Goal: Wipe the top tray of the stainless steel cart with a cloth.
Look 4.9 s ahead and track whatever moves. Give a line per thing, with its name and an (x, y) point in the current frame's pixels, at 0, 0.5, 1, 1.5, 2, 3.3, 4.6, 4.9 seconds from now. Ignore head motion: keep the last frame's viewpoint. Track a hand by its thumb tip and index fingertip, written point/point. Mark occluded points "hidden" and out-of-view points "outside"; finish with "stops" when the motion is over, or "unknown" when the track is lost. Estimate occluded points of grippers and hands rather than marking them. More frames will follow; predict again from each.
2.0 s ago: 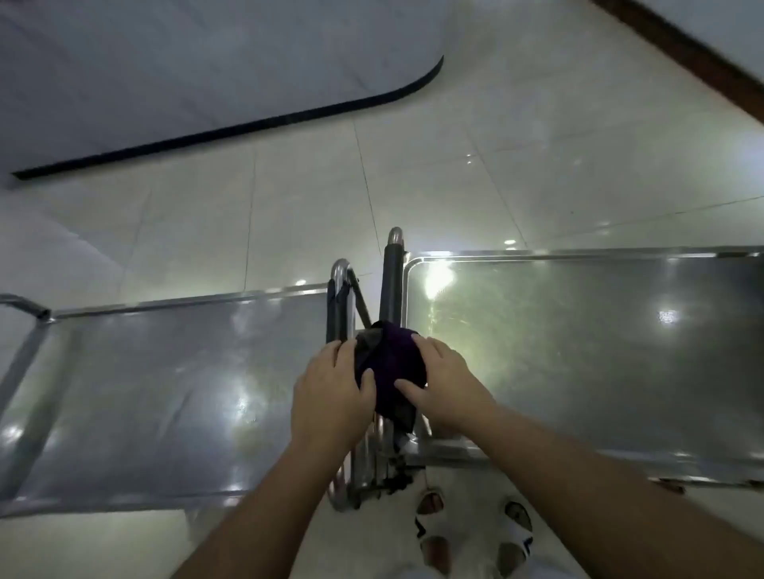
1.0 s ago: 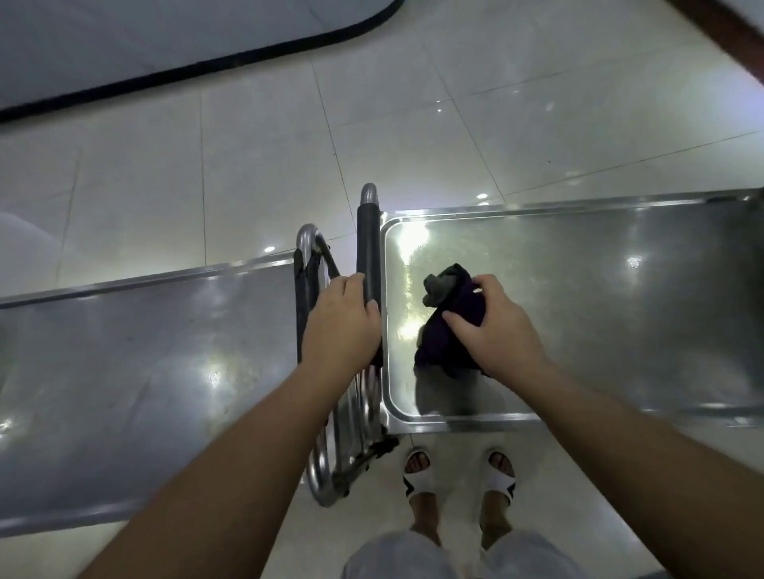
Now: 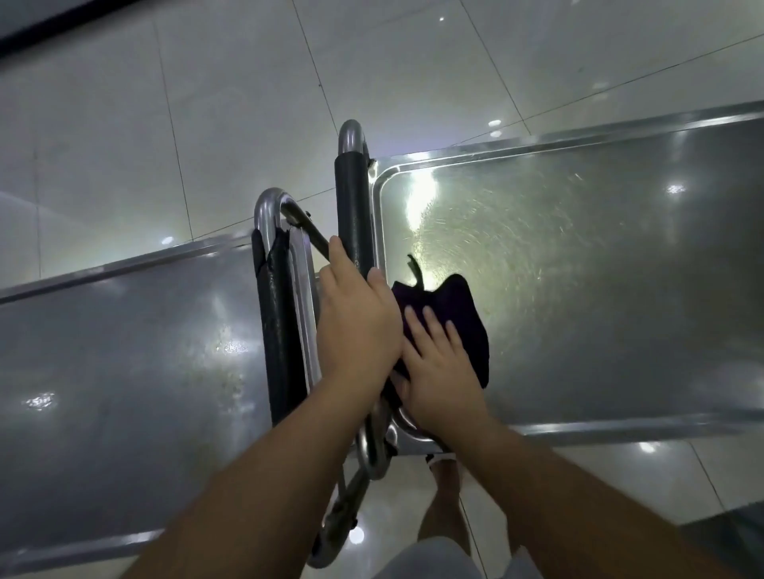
dark purple cloth: (439, 332) (419, 167) (488, 372) (493, 180) (522, 322) (664, 376) (486, 380) (446, 378)
left hand: (370, 265)/(328, 231) (372, 261)/(334, 222) (377, 263)/(338, 226) (386, 275)/(354, 223) (379, 274)/(352, 222) (427, 280)/(377, 226) (425, 274)/(380, 226) (423, 274)/(384, 223)
right hand: (391, 368)/(393, 323) (389, 184)/(393, 150) (477, 418)/(462, 366) (474, 203)/(475, 173) (507, 364)/(495, 321) (650, 417)/(632, 367) (459, 424)/(461, 370) (433, 419)/(421, 370)

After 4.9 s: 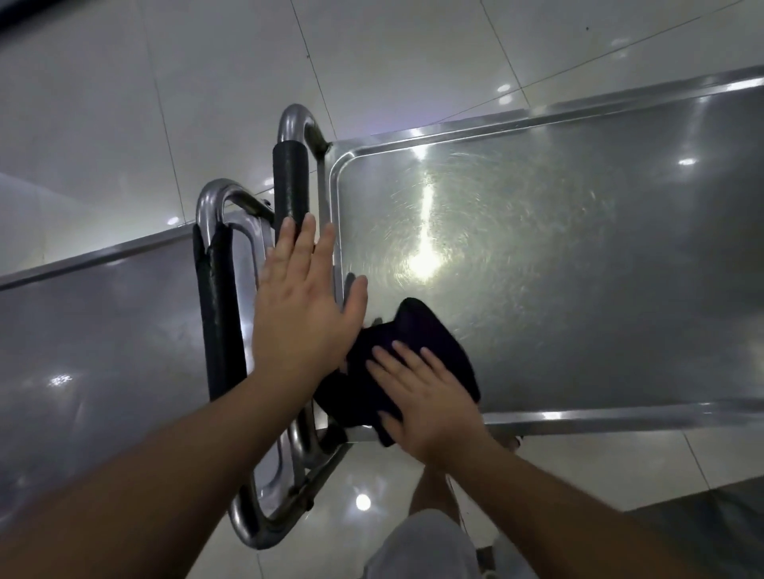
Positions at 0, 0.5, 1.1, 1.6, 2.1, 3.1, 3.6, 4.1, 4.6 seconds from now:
dark purple cloth: (400, 370) (680, 278) (406, 269) (621, 162) (391, 191) (365, 196) (468, 365) (522, 328) (503, 199)
left hand: (358, 271)/(320, 218) (358, 270)/(324, 220) (352, 266)/(324, 222) (355, 268)/(325, 221) (347, 267)/(322, 225) stops
right hand: (385, 411)/(376, 362) (627, 276)/(674, 254) (384, 307)/(383, 258) (570, 171)/(610, 144) (375, 220)/(374, 184) (334, 233)/(330, 194) (458, 412)/(445, 361) (479, 353)/(499, 307) (478, 223)/(490, 186)

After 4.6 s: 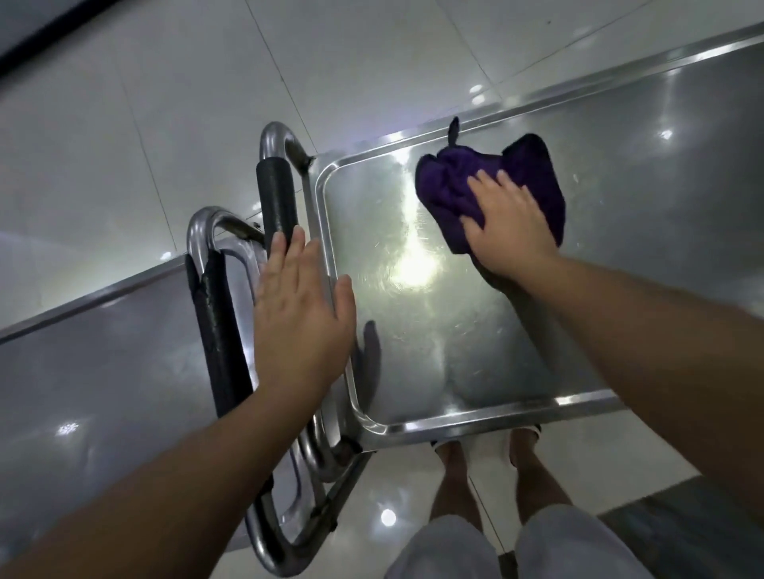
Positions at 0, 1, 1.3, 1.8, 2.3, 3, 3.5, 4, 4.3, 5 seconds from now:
dark purple cloth: (489, 193) (617, 339) (622, 336) (704, 322) outside outside (593, 184) outside (683, 88) outside
left hand: (339, 274)/(307, 236) (363, 296)/(351, 257) (480, 315)/(454, 279) (578, 258)/(554, 222) (584, 264)/(557, 223) (580, 264)/(553, 223) (575, 265)/(536, 231) (573, 266)/(543, 227) stops
right hand: (468, 220)/(475, 183) (593, 371)/(593, 322) (603, 371)/(594, 324) (684, 355)/(681, 307) outside outside (573, 225)/(567, 186) outside (646, 123)/(649, 88) outside

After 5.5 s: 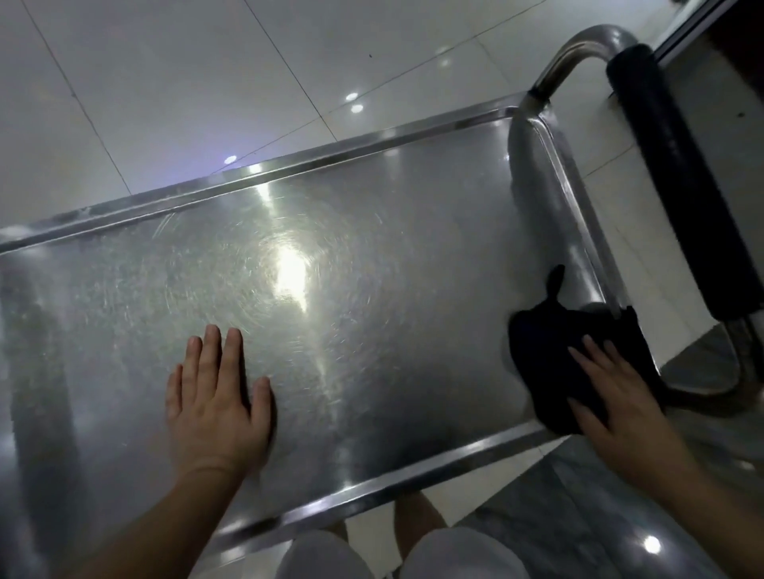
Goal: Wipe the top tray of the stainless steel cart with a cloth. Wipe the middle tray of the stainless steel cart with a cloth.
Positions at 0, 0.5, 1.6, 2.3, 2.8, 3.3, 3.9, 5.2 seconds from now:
dark purple cloth: (581, 362) (488, 122) (406, 138) (367, 287) (306, 246) (383, 471) (324, 533) outside
left hand: (256, 379)/(225, 333) (255, 370)/(226, 327) (255, 374)/(225, 328) (255, 375)/(225, 330) (254, 375)/(224, 331) (253, 373)/(223, 330) (207, 418)/(204, 366) outside
right hand: (571, 403)/(570, 353) (458, 124)/(475, 89) (375, 152)/(386, 115) (355, 324)/(346, 283) (295, 287)/(288, 248) (376, 511)/(381, 486) (330, 528)/(353, 547) outside

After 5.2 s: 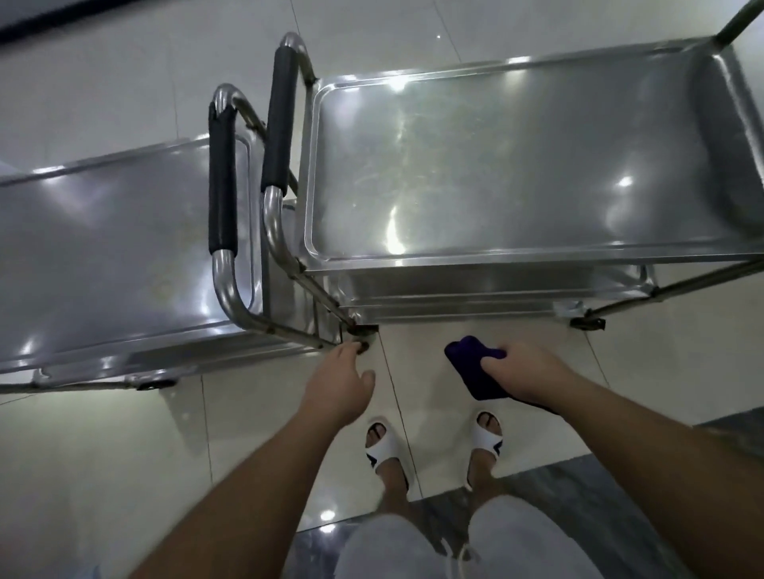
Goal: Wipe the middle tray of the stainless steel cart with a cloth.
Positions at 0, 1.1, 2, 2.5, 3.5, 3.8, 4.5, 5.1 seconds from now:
dark purple cloth: (480, 367) (393, 291) (359, 267) (478, 251) (500, 268) (374, 279) (491, 269) (352, 272)
left hand: (369, 367)/(357, 339) (331, 290)/(324, 289) (323, 284)/(325, 289) stops
right hand: (485, 363)/(494, 376) (396, 284)/(404, 295) (346, 272)/(344, 257) (463, 248)/(470, 248) (484, 264)/(495, 255) (360, 290)/(361, 272) (469, 267)/(484, 255) (330, 283)/(326, 272)

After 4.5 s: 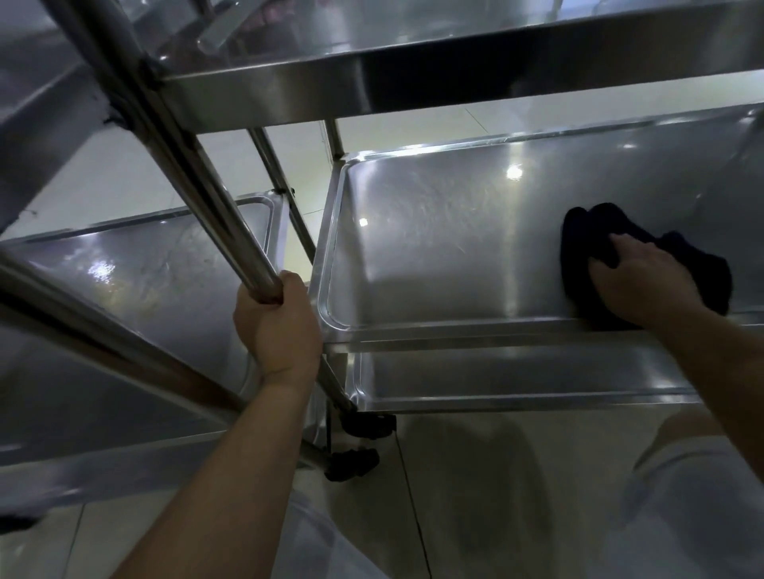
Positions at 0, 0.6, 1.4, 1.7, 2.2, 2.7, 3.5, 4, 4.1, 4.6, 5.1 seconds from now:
dark purple cloth: (639, 263) (350, 278) (594, 265) (592, 262) (591, 263) (664, 266) (580, 259) outside outside (655, 299) outside
left hand: (282, 275)/(287, 291) (281, 275)/(286, 289) (285, 270)/(285, 284) (331, 336)/(290, 317) (496, 304)/(474, 268) (533, 281)/(511, 249) (533, 281)/(521, 250) (538, 280)/(513, 249) stops
right hand: (590, 260)/(610, 244) (303, 294)/(301, 279) (566, 265)/(567, 241) (564, 264)/(566, 240) (565, 266)/(566, 237) (641, 268)/(634, 239) (562, 268)/(551, 242) outside outside (638, 312)/(635, 302) outside

